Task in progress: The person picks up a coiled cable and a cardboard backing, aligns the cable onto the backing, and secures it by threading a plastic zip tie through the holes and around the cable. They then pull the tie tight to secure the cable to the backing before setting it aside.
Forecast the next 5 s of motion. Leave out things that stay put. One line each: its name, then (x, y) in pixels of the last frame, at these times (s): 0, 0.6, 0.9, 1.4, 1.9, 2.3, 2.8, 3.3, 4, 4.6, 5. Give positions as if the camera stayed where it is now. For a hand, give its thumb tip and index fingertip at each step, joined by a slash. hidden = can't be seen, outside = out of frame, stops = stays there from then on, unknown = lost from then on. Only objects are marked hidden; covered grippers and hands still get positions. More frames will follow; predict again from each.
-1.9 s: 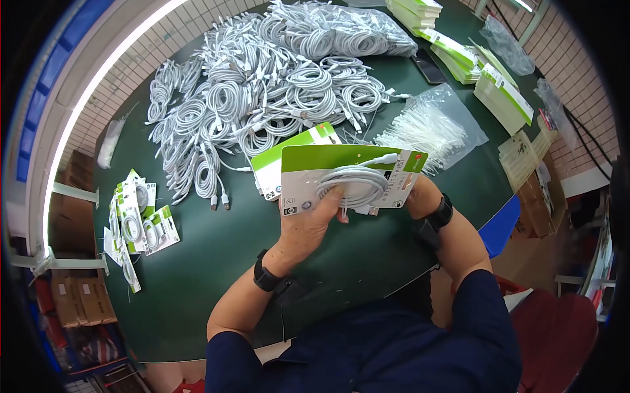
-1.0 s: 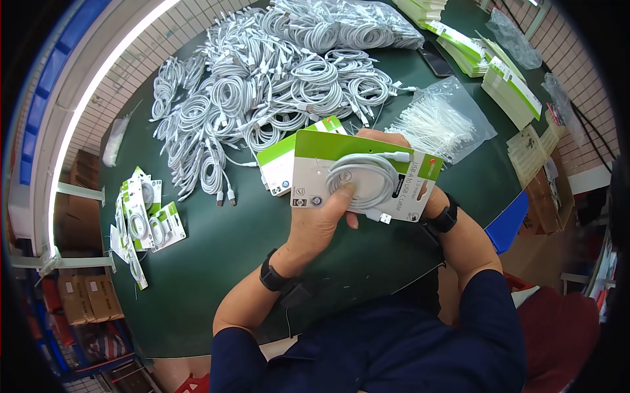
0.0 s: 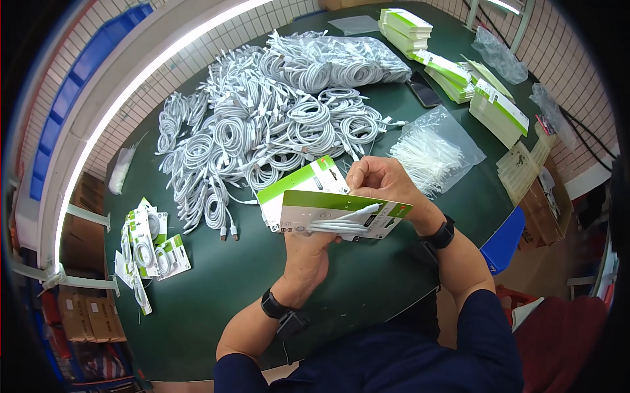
green and white cardboard backing: (345, 214) (319, 218) (322, 231) (330, 240) (333, 241) (334, 241) (335, 241) (330, 241) (349, 243) stops
coiled white USB cable: (341, 224) (317, 224) (320, 239) (323, 247) (330, 248) (333, 247) (333, 247) (329, 247) (342, 252) stops
white plastic zip tie: (351, 191) hidden hidden hidden (323, 227) (323, 228) (325, 227) (322, 226) (332, 232) stops
left hand: (334, 227)/(328, 204) (310, 235)/(300, 217) (302, 248)/(275, 214) (319, 246)/(311, 231) (317, 246)/(318, 238) (317, 248)/(320, 239) (319, 250)/(324, 239) (317, 247)/(319, 240) (323, 253)/(325, 250) stops
right hand: (351, 195)/(351, 184) (345, 209)/(334, 191) (342, 217)/(333, 204) (341, 228)/(332, 217) (348, 233)/(338, 225) (350, 239)/(343, 230) (346, 243)/(344, 233) (342, 242)/(341, 232) (369, 187)/(369, 175) (369, 181)/(369, 177) (373, 167)/(374, 167)

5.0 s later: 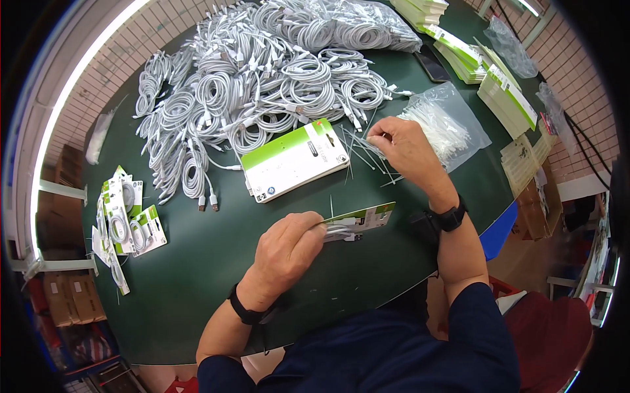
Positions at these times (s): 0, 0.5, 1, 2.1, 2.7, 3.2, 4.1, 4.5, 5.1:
green and white cardboard backing: (346, 222) (349, 223) (352, 225) (355, 223) (354, 224) (356, 225) (356, 225) (350, 221) (331, 231)
white plastic zip tie: (382, 159) (379, 164) (365, 174) (336, 182) (332, 182) (332, 192) (344, 229) (342, 226) (321, 204)
right hand: (374, 136)/(375, 137) (358, 139)/(359, 140) (348, 149)/(341, 146) (331, 190)/(337, 189) (328, 206)/(332, 202) (329, 207)/(330, 207) (332, 209)/(329, 208) (340, 174)/(334, 170) (330, 209)/(326, 200)

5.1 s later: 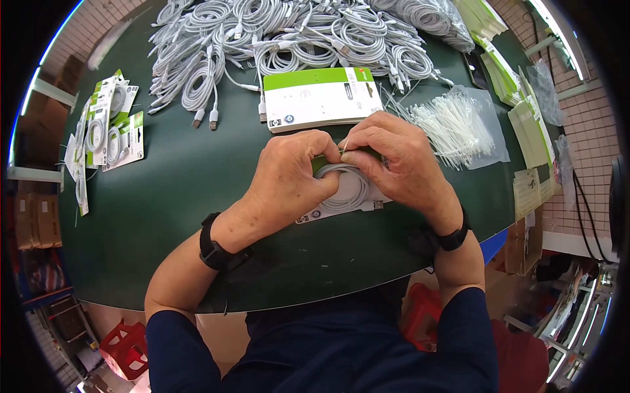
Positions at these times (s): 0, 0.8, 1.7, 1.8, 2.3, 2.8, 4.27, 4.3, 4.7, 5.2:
green and white cardboard backing: (345, 185) (348, 198) (350, 200) (350, 199) (347, 195) (348, 195) (346, 180) (346, 180) (347, 185) (355, 175)
coiled white USB cable: (341, 187) (344, 196) (346, 199) (345, 198) (345, 194) (344, 196) (341, 183) (341, 183) (343, 188) (346, 179)
white plastic zip tie: (344, 149) (346, 153) (346, 144) (345, 139) (356, 157) (357, 186) (359, 165) (359, 165) (349, 165) (353, 154)
left hand: (322, 175)/(327, 162) (332, 181)/(333, 172) (335, 185)/(334, 177) (334, 183)/(333, 176) (333, 180)/(334, 171) (334, 181)/(333, 173) (322, 167)/(341, 150) (322, 168)/(341, 151) (326, 171)/(345, 155) (326, 163)/(345, 148)
right hand: (351, 159)/(352, 147) (348, 141)/(354, 139) (351, 138)/(349, 128) (349, 145)/(340, 131) (350, 150)/(337, 144) (358, 174)/(341, 170) (359, 170)/(369, 173) (358, 170)/(368, 173) (361, 181)/(357, 179) (422, 114)/(435, 100)

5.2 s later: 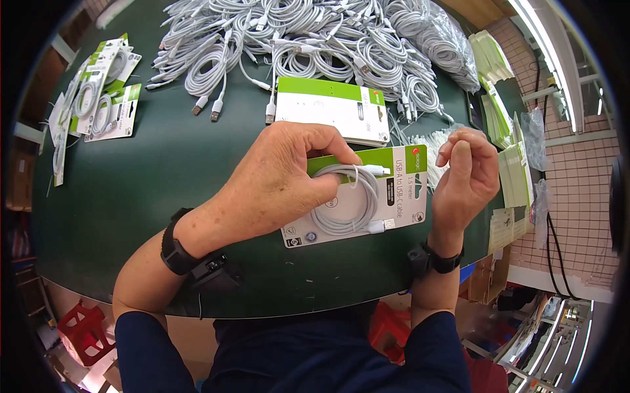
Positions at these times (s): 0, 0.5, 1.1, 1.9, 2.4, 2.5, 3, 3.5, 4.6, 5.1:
green and white cardboard backing: (354, 196) (362, 197) (365, 222) (358, 216) (352, 203) (352, 186) (340, 159) (334, 177) (343, 176) (340, 175)
coiled white USB cable: (345, 199) (347, 201) (350, 225) (342, 217) (334, 208) (336, 190) (330, 168) (325, 182) (331, 175) (325, 173)
white plastic zip tie: (355, 176) (358, 177) (362, 202) (338, 183) (336, 165) (348, 162) hidden hidden (349, 167) hidden
left hand: (327, 180)/(348, 168) (331, 181)/(352, 166) (334, 204)/(370, 187) (330, 220)/(351, 203) (325, 202)/(344, 185) (322, 189)/(340, 169) (323, 162)/(332, 152) (322, 169)/(332, 163) (308, 162)/(330, 128) (304, 159)/(331, 129)
right hand: (429, 149)/(444, 139) (373, 204)/(368, 158) (356, 179)/(368, 173) (355, 175)/(358, 173) (355, 162)/(355, 160) (376, 140)/(376, 136) (353, 167)/(359, 155) (354, 176)/(364, 157) (350, 190)/(353, 145) (341, 194)/(353, 151)

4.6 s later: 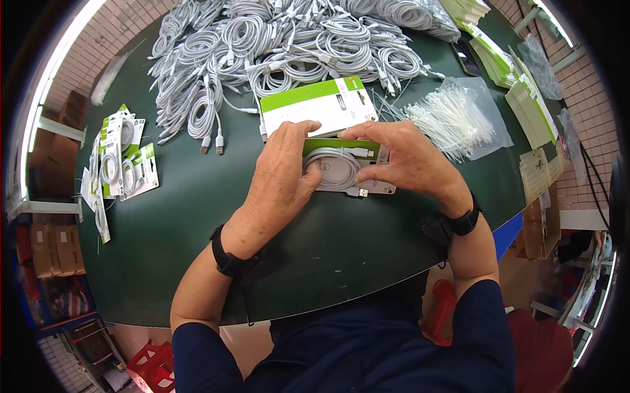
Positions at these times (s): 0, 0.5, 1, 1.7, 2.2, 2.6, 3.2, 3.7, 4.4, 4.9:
green and white cardboard backing: (345, 167) (342, 166) (353, 169) (336, 153) (342, 158) (343, 158) (327, 149) (324, 144) (345, 176) (364, 210)
coiled white USB cable: (333, 169) (328, 169) (354, 177) (338, 154) (342, 162) (342, 160) (331, 150) (328, 152) (354, 190) hidden
white plastic zip tie: (348, 157) hidden hidden hidden hidden hidden (358, 155) (366, 155) (378, 156) (394, 161)
white plastic zip tie: hidden hidden hidden hidden hidden hidden hidden hidden (386, 110) (403, 109)
left hand: (310, 163)/(317, 128) (306, 162)/(318, 129) (332, 167)/(339, 124) (324, 149)/(327, 136) (334, 155)/(338, 136) (336, 157)/(339, 135) (318, 144)/(321, 126) (316, 152)/(315, 130) (337, 181)/(344, 175) (356, 241)/(355, 214)
right hand: (356, 177)/(344, 136) (351, 183)/(349, 141) (350, 171)/(346, 134) (349, 160)/(350, 133) (361, 147)/(349, 134) (365, 144)/(355, 133) (402, 109)/(406, 98) (388, 124)/(389, 108) (396, 107)/(397, 107) (404, 85)/(406, 81)

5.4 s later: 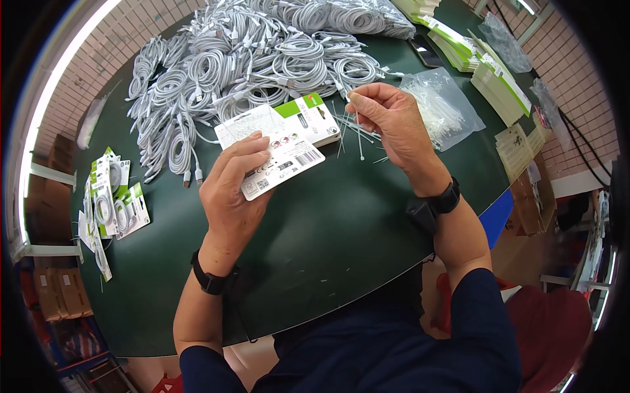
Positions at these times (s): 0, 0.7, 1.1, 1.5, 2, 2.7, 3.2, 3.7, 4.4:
green and white cardboard backing: (268, 152) (269, 156) (276, 156) (275, 157) (285, 169) (328, 199) (302, 196) (309, 197) (299, 182)
coiled white USB cable: hidden hidden hidden hidden hidden (324, 220) (302, 197) (307, 197) (302, 180)
white plastic zip tie: hidden hidden (296, 125) (295, 126) (311, 131) hidden hidden hidden hidden
white plastic zip tie: (357, 130) (360, 181) (359, 190) (353, 189) (355, 186) (343, 154) (301, 126) (307, 184) (304, 193)
left hand: (278, 171)/(266, 156) (289, 180)/(273, 174) (295, 184)/(282, 181) (293, 184)/(282, 182) (310, 198)/(295, 195) (319, 205)/(313, 199) (273, 162)/(285, 158) (293, 173)/(294, 157) (282, 171)/(279, 144)
right hand: (353, 97)/(347, 96) (324, 170)/(322, 158) (324, 176)/(326, 169) (319, 181)/(320, 173) (325, 187)/(323, 183) (332, 192)/(323, 176) (315, 188)/(299, 190) (314, 180)/(312, 179) (313, 216)/(322, 218)

